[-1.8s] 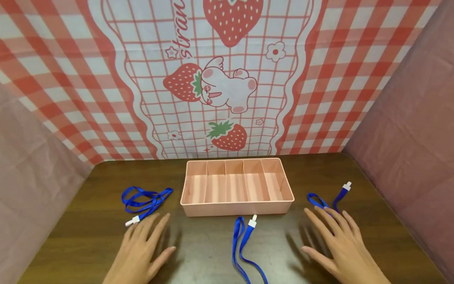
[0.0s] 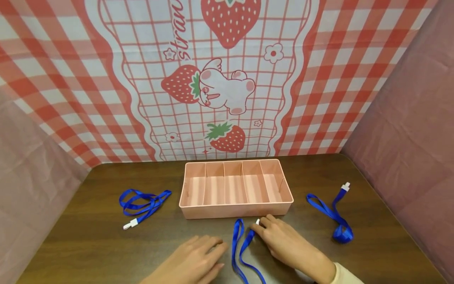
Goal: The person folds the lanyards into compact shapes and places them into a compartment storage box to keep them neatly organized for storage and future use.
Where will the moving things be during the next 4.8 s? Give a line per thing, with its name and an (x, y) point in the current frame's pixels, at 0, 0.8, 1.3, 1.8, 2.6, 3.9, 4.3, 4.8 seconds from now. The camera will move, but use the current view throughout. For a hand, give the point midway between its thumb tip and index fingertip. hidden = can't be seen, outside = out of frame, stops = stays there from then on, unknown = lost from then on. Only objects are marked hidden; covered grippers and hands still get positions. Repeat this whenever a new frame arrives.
blue lanyard with white clip: (242, 252) (245, 248) (243, 246) (246, 249) (255, 256) (264, 245) (266, 245) (262, 246)
left hand: (230, 253) (249, 246) (248, 246) (253, 252) (256, 248) (232, 231) (222, 233) (210, 236)
right hand: (261, 228) (261, 233) (251, 236) (256, 245) (257, 253) (275, 245) (282, 247) (292, 253)

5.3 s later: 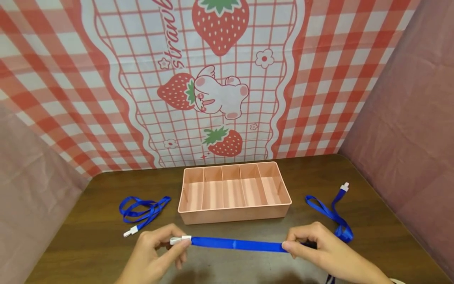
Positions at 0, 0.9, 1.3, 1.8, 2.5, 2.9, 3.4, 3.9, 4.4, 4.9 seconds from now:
blue lanyard with white clip: (252, 245) (255, 236) (252, 234) (247, 230) (242, 226) (238, 224) (233, 223) (228, 216) (226, 215) (222, 228)
left hand: (193, 242) (184, 232) (180, 227) (172, 223) (163, 217) (155, 212) (150, 211) (145, 209) (140, 208) (126, 234)
right hand: (294, 249) (303, 240) (305, 238) (312, 235) (321, 233) (321, 235) (319, 239) (319, 228) (328, 227) (322, 214)

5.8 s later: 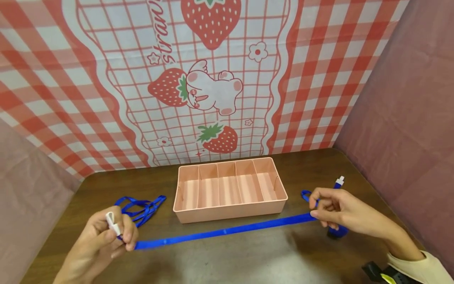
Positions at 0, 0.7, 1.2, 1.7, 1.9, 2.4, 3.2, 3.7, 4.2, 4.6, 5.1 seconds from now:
blue lanyard with white clip: (216, 233) (225, 230) (230, 242) (228, 245) (225, 249) (227, 248) (235, 249) (236, 255) (237, 254) (235, 249) (231, 239)
left hand: (124, 232) (157, 214) (165, 227) (178, 221) (181, 223) (197, 223) (229, 222) (244, 235) (249, 235) (249, 228) (254, 232)
right hand: (315, 211) (320, 212) (323, 214) (305, 219) (296, 219) (282, 219) (266, 223) (257, 232) (254, 226) (251, 229) (251, 228)

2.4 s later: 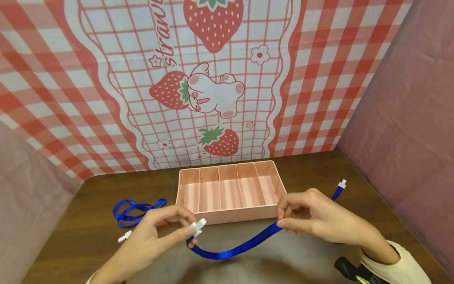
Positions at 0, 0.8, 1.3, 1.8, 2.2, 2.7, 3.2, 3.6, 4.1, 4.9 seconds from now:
blue lanyard with white clip: (230, 253) (238, 255) (238, 260) (240, 260) (238, 254) (234, 244) (233, 245) (236, 240) (241, 234) (244, 228)
left hand: (199, 228) (231, 227) (247, 241) (252, 240) (252, 233) (257, 237) (257, 238) (253, 238) (248, 237) (241, 232)
right hand: (285, 223) (270, 228) (260, 237) (257, 231) (254, 234) (254, 233) (250, 232) (255, 227) (265, 224) (275, 220)

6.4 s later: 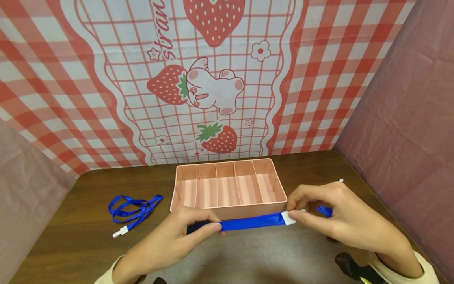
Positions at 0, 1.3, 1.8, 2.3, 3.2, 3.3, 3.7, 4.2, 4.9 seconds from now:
blue lanyard with white clip: (247, 223) (255, 213) (252, 225) (250, 231) (246, 232) (244, 233) (231, 236) (228, 243) (225, 240)
left hand: (225, 229) (218, 218) (212, 245) (214, 254) (226, 234) (229, 231) (232, 236) (238, 240) (239, 234)
right hand: (294, 215) (309, 200) (304, 204) (293, 209) (278, 223) (273, 224) (252, 231) (242, 236) (242, 232)

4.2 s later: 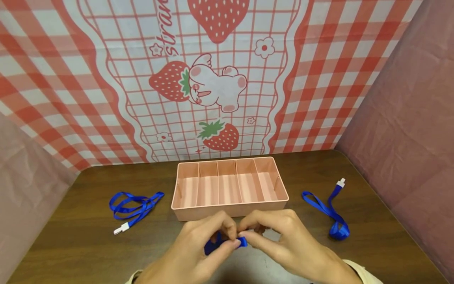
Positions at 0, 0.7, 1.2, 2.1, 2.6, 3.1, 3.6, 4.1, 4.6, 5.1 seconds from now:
blue lanyard with white clip: (231, 242) (228, 239) (232, 238) (244, 232) (244, 237) (244, 231) (242, 230) (243, 232) (244, 227) (242, 227)
left hand: (241, 239) (242, 233) (246, 234) (243, 234) (247, 242) (238, 233) (227, 234) (232, 236) (235, 236) (225, 232)
right hand: (244, 235) (245, 231) (247, 233) (267, 226) (270, 222) (271, 217) stops

